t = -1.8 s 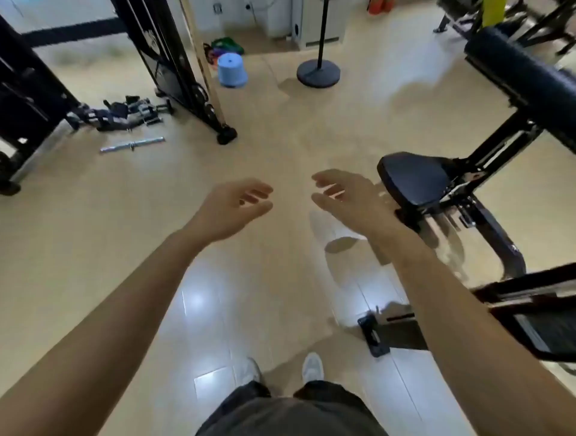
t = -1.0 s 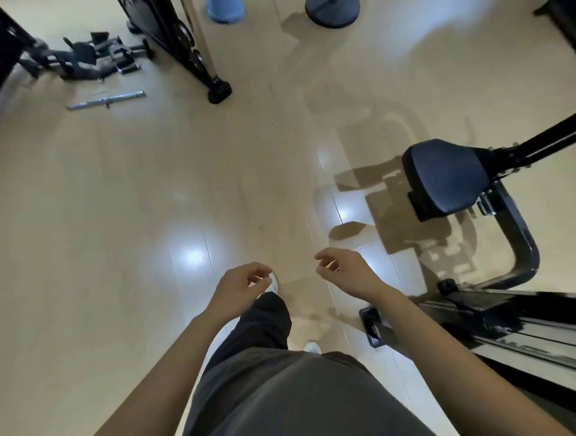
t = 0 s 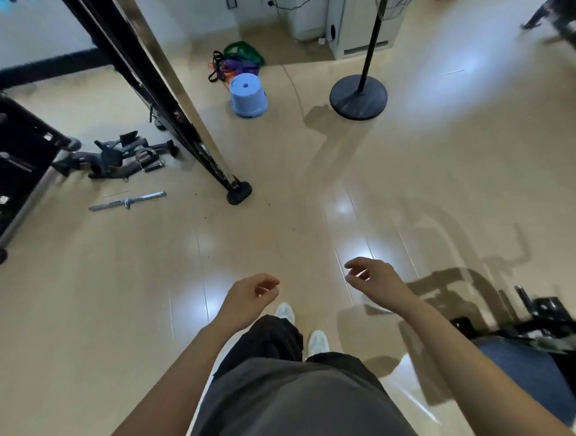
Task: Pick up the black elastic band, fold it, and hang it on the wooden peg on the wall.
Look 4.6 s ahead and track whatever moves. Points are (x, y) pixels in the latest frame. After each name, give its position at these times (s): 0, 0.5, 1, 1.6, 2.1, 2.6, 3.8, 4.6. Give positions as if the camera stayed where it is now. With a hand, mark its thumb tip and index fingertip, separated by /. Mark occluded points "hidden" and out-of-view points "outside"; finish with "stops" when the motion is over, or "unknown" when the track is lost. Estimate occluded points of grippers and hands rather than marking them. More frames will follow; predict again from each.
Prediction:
left hand: (276, 289)/(279, 285) (256, 164)/(259, 163) (263, 78)/(265, 80) (245, 22)/(248, 19) outside outside (228, 38)/(229, 40) (221, 32)/(220, 32)
right hand: (348, 277)/(345, 269) (299, 155)/(298, 153) (303, 67)/(301, 68) (275, 3)/(275, 7) outside outside (243, 37)/(244, 39) (226, 41)/(227, 40)

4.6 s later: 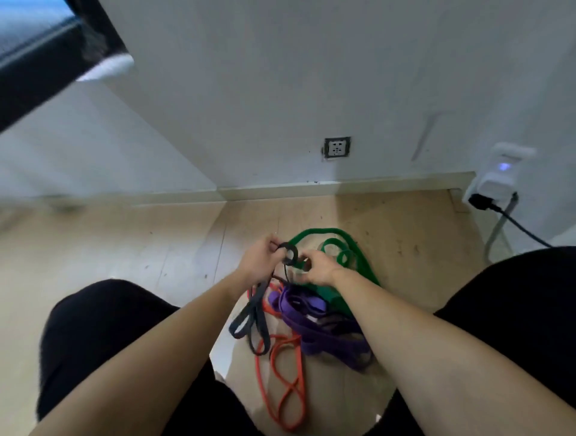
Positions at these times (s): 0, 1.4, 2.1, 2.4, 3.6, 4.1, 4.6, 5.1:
black elastic band: (260, 297) (288, 49) (289, 144) (308, 145) (275, 80) (267, 137) (271, 135) (285, 126)
left hand: (284, 251)/(282, 249) (206, 36)/(212, 49) (235, 143)/(238, 149) (250, 158)/(257, 158) (291, 86)/(285, 64) (279, 80)/(283, 68) (289, 93)/(291, 75) (301, 106)/(301, 86)
right hand: (292, 282)/(298, 267) (351, 69)/(342, 79) (339, 97)/(336, 98) (320, 56)/(312, 58) (388, 27)/(376, 28) (335, 65)/(330, 51) (298, 74)/(295, 74) outside

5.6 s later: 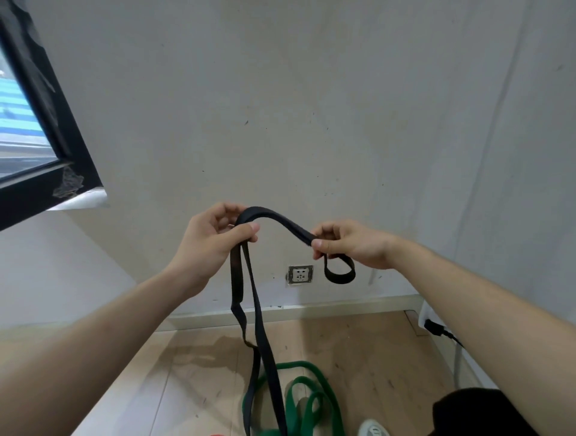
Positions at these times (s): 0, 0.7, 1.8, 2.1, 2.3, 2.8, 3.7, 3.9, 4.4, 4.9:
black elastic band: (252, 215) (260, 267) (265, 219) (272, 232) (272, 231) (288, 213) (267, 222) (270, 220) (291, 202) (294, 216)
left hand: (256, 227)/(252, 214) (273, 251)/(266, 231) (262, 234)/(264, 215) (274, 246)/(276, 223) (276, 259)/(275, 230) (274, 254)/(274, 241) (266, 234)/(269, 217) (267, 239)/(268, 220) (278, 258)/(275, 244) (259, 233)/(261, 216)
right hand: (313, 244)/(311, 247) (277, 219)/(273, 211) (324, 259)/(315, 247) (284, 240)/(278, 230) (286, 225)/(281, 219) (322, 187)/(318, 184) (272, 237)/(271, 225) (272, 229)/(270, 221) (319, 173)/(318, 169) (334, 223)/(330, 218)

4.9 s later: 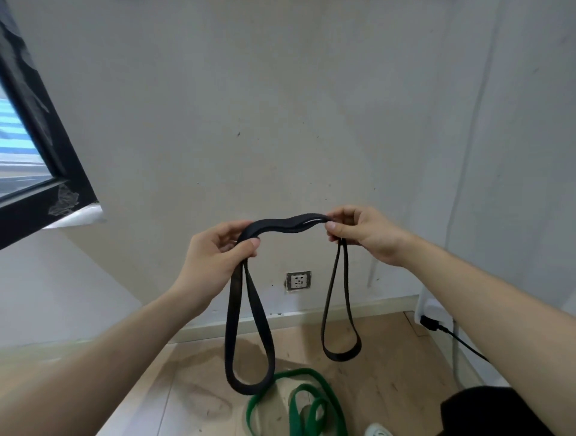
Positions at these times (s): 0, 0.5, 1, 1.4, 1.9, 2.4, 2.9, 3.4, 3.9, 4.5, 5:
black elastic band: (288, 224) (271, 235) (293, 197) (294, 210) (278, 248) (287, 210) (301, 218) (288, 242) (316, 262) (338, 256) (343, 261)
left hand: (254, 242)/(255, 225) (269, 246)/(273, 226) (271, 259)/(270, 239) (263, 247)/(266, 233) (277, 252)/(279, 236) (275, 259)/(273, 239) (262, 244)/(256, 212) (278, 256)/(276, 226) (258, 255)/(260, 235) (232, 252)/(238, 253) (243, 259)/(245, 253)
right hand: (327, 228)/(323, 224) (276, 247)/(273, 238) (316, 185)/(313, 183) (326, 217)/(324, 212) (282, 258)/(274, 246) (296, 212)/(290, 205) (324, 222)/(318, 216) (285, 261)/(276, 246) (291, 230)/(285, 227) (317, 226)/(313, 219) (325, 231)/(322, 228)

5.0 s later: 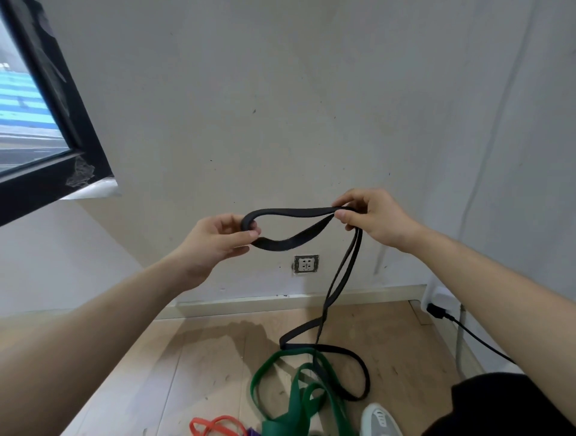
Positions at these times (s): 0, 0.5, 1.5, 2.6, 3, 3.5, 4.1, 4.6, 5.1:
black elastic band: (356, 243) (345, 252) (300, 240) (298, 203) (288, 221) (274, 198) (283, 209) (292, 245) (306, 237)
left hand: (256, 236)/(258, 231) (251, 241)/(256, 224) (251, 202)/(255, 203) (287, 243)/(286, 235) (286, 225)/(284, 222) (242, 207)/(243, 210) (277, 227)/(280, 216) (306, 261)/(301, 232) (318, 268)/(315, 262)
right hand: (339, 213)/(335, 209) (330, 214)/(327, 209) (309, 267)/(303, 258) (302, 213)/(296, 198) (291, 255)/(283, 241) (303, 237)/(297, 225) (291, 217)/(278, 195) (291, 203)/(281, 192) (328, 166)/(323, 152)

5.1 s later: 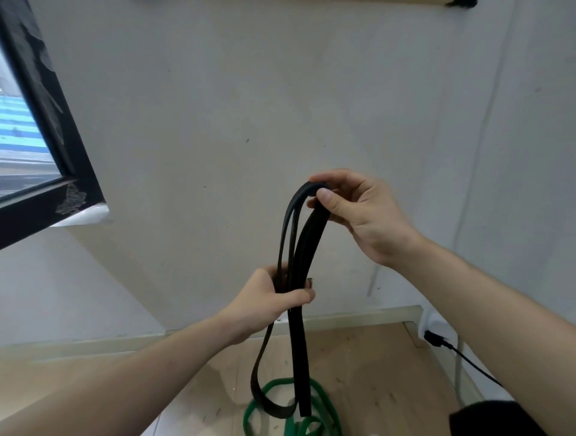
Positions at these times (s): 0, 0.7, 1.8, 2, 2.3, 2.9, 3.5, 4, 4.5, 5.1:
black elastic band: (299, 265) (271, 263) (291, 250) (295, 244) (281, 250) (281, 258) (278, 248) (277, 230) (263, 165) outside
left hand: (311, 295)/(309, 289) (281, 276)/(285, 265) (294, 285)/(293, 270) (292, 281)/(290, 262) (279, 266)/(283, 254) (283, 277)/(286, 257) (283, 282)/(285, 262) (272, 241)/(272, 229) (252, 166)/(253, 166) outside
right hand: (320, 196)/(314, 183) (345, 267)/(331, 242) (318, 233)/(312, 221) (334, 225)/(328, 215) (328, 280)/(320, 266) (288, 267)/(285, 263) (289, 254)/(283, 247) (298, 259)/(291, 245) (278, 192)/(279, 161) outside

